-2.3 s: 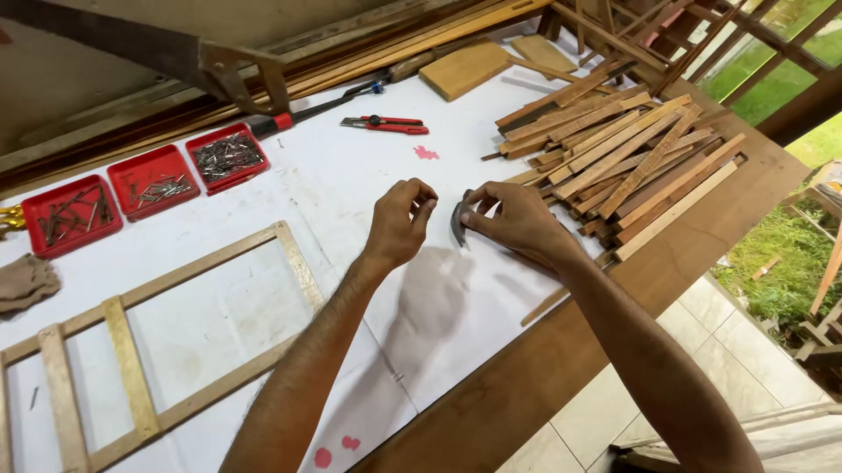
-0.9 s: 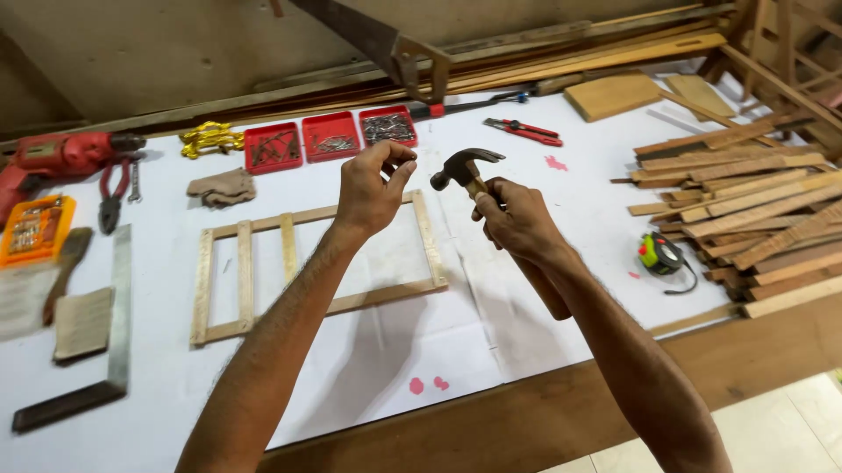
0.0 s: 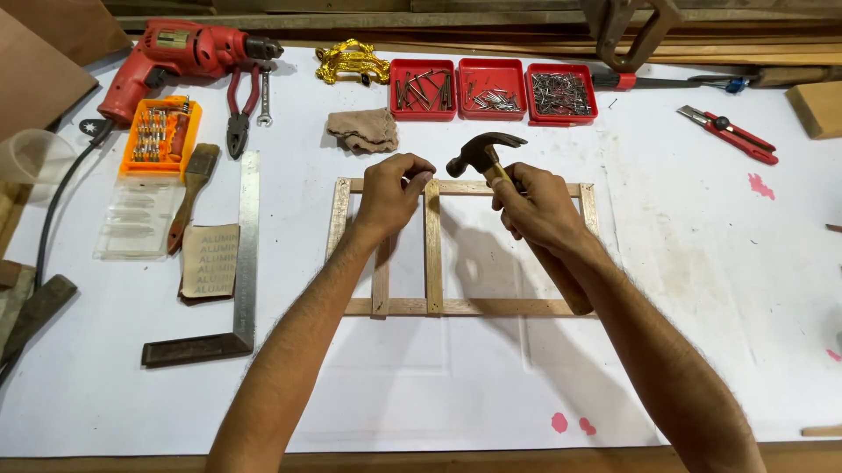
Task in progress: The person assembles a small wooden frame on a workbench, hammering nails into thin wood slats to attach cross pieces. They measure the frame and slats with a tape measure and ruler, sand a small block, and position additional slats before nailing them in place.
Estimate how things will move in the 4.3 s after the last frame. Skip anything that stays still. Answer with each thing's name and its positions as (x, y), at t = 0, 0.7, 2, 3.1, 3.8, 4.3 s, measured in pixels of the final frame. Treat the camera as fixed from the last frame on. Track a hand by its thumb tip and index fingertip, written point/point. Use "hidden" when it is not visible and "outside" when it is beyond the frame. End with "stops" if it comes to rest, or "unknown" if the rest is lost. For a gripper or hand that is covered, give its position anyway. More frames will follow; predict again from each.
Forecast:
claw hammer with wooden handle: (526, 221) (516, 209) (511, 228) (491, 221) (515, 230) (566, 232)
left hand: (431, 173)/(432, 170) (430, 181)/(430, 176) (430, 188)/(426, 179) (435, 274)/(433, 231) (436, 272)/(436, 232) (464, 261)/(458, 221)
right hand: (497, 181)/(496, 197) (493, 172)/(493, 193) (482, 192)/(482, 194) (463, 187)/(466, 195) (489, 193)/(487, 204) (551, 214)/(555, 204)

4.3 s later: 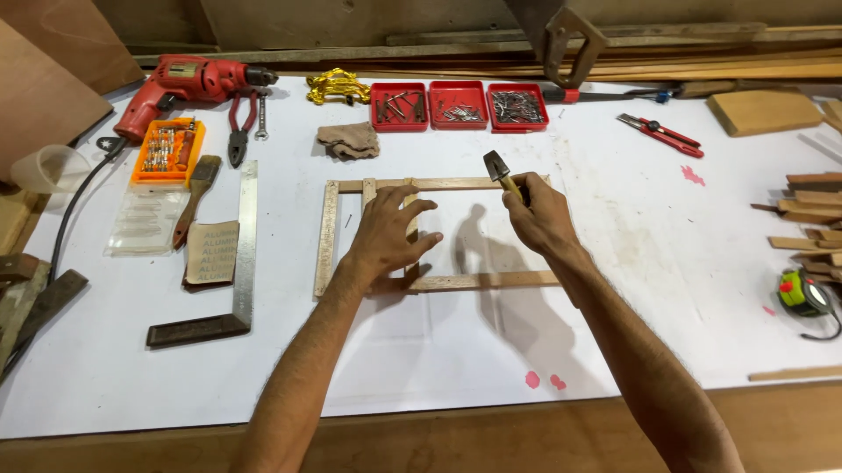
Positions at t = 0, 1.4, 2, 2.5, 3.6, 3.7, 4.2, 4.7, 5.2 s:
claw hammer with wooden handle: (522, 210) (660, 300) stops
green and black tape measure: (801, 293) (814, 282) (806, 282) (795, 249) (459, 245) (449, 248) (421, 257) (414, 263) (428, 267)
left hand: (439, 240)/(432, 208) (748, 284)/(770, 248) (774, 294)/(802, 264) (749, 265)/(769, 224) (399, 256)/(397, 246) (389, 260)/(391, 251) (372, 263)/(380, 252) (375, 265)/(373, 263) (374, 266)/(373, 264)
right hand: (508, 194)/(512, 188) (778, 280)/(799, 267) (770, 299)/(801, 269) (762, 268)/(773, 234) (443, 254)/(440, 249) (434, 257)/(433, 253) (407, 258)/(412, 258) (405, 262)/(404, 262) (418, 262)/(420, 262)

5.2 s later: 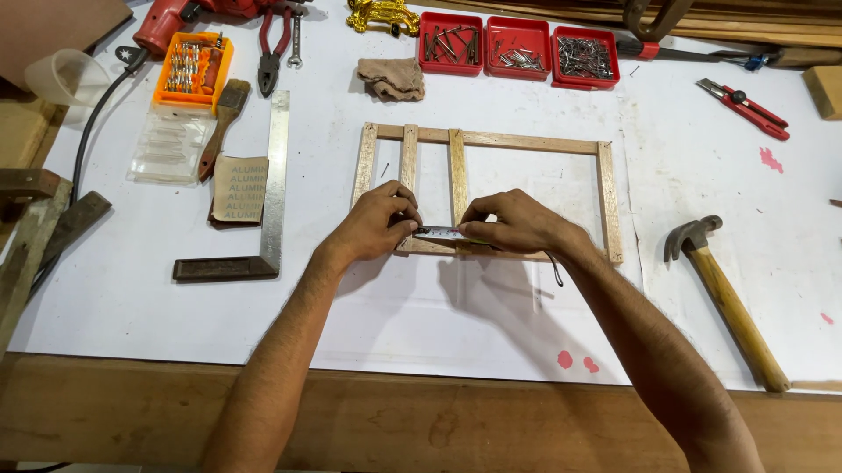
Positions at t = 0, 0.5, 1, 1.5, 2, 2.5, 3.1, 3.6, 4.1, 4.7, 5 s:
green and black tape measure: (479, 236) (478, 236) (475, 236) (500, 234) (499, 235) (498, 235) (577, 220) (669, 190) (667, 177) (668, 188) (668, 188)
left hand: (418, 228)/(416, 225) (417, 228)/(415, 225) (417, 228)/(415, 226) (416, 229)/(416, 227) (416, 229)/(415, 228) (415, 231)/(413, 230) (562, 212)/(558, 206) (662, 180)/(669, 159) (660, 171)/(671, 146) (492, 153)/(481, 145) (387, 168)/(379, 163)
right hand: (467, 230)/(468, 228) (464, 229)/(463, 230) (460, 229)/(459, 229) (484, 234)/(488, 236) (486, 236)/(482, 234) (487, 241)/(484, 239) (565, 251)/(587, 215) (661, 209)/(677, 164) (651, 197)/(678, 154) (521, 179)/(538, 143) (430, 185)/(439, 168)

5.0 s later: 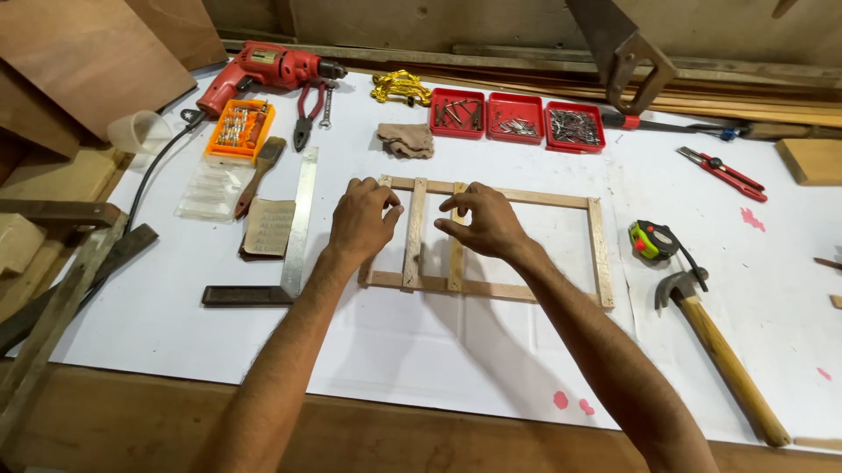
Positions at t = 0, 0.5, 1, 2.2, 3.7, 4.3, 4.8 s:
left hand: (400, 211)/(393, 207) (369, 214)/(370, 203) (365, 209)/(363, 199) (560, 143)/(558, 135) (614, 102)/(611, 102) (691, 136)/(699, 115) (737, 219)/(735, 215)
right hand: (436, 227)/(445, 213) (390, 225)/(405, 216) (401, 198)/(411, 196) (603, 157)/(603, 154) (629, 121)/(626, 122) (698, 136)/(688, 147) (718, 270)/(716, 265)

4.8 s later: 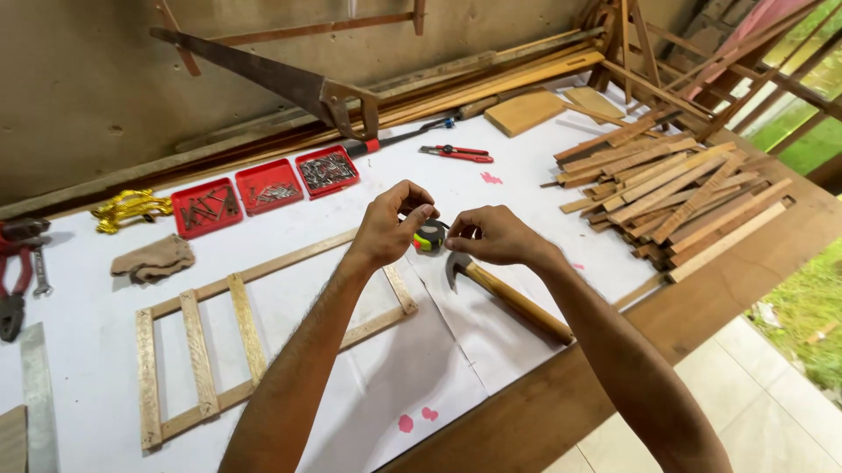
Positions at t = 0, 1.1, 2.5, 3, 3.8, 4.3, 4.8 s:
claw hammer with wooden handle: (508, 297) (421, 277) (364, 282) (321, 335) (325, 360) stops
left hand: (431, 207)/(430, 204) (267, 281)/(263, 281) (236, 348)/(238, 343) (255, 363)/(257, 362) (259, 363)/(256, 366) (262, 366)/(256, 368) (263, 367)/(256, 360)
right hand: (450, 246)/(452, 241) (395, 276)/(410, 270) (326, 276)/(336, 278) (281, 329)/(296, 332) (281, 366)/(301, 364) (286, 369)/(309, 369) (284, 351)/(309, 360)

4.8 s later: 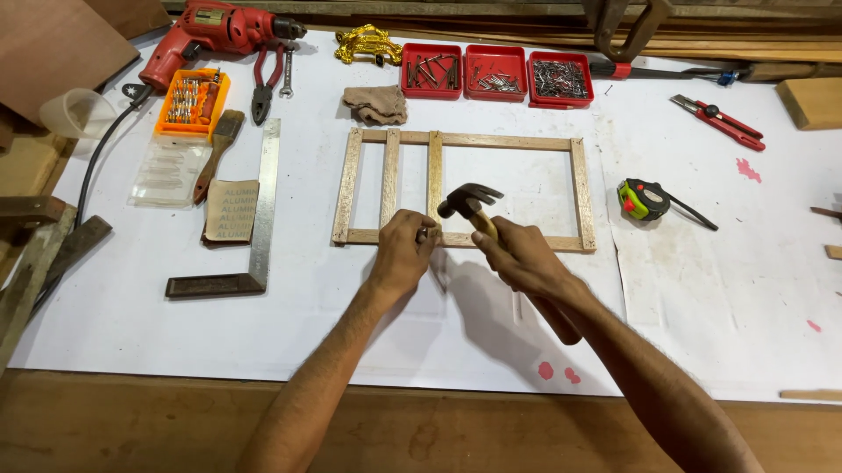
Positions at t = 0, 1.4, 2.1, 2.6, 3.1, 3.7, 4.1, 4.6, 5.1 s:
claw hammer with wooden handle: (510, 260) (505, 264) (510, 264) (572, 245) (701, 311) (701, 325) stops
left hand: (437, 236)/(433, 226) (443, 248)/(429, 227) (444, 249)/(429, 227) (483, 229)/(472, 204) (610, 290)/(642, 250) (522, 233)/(533, 209) (414, 263)/(413, 221) (412, 240)/(409, 215) (372, 222)/(367, 196)
right hand: (476, 234)/(489, 253) (468, 248)/(482, 263) (469, 246)/(482, 258) (549, 237)/(558, 239) (662, 297)/(677, 286) (570, 243)/(578, 224) (466, 260)/(467, 238) (468, 238)/(466, 227) (431, 211)/(430, 193)

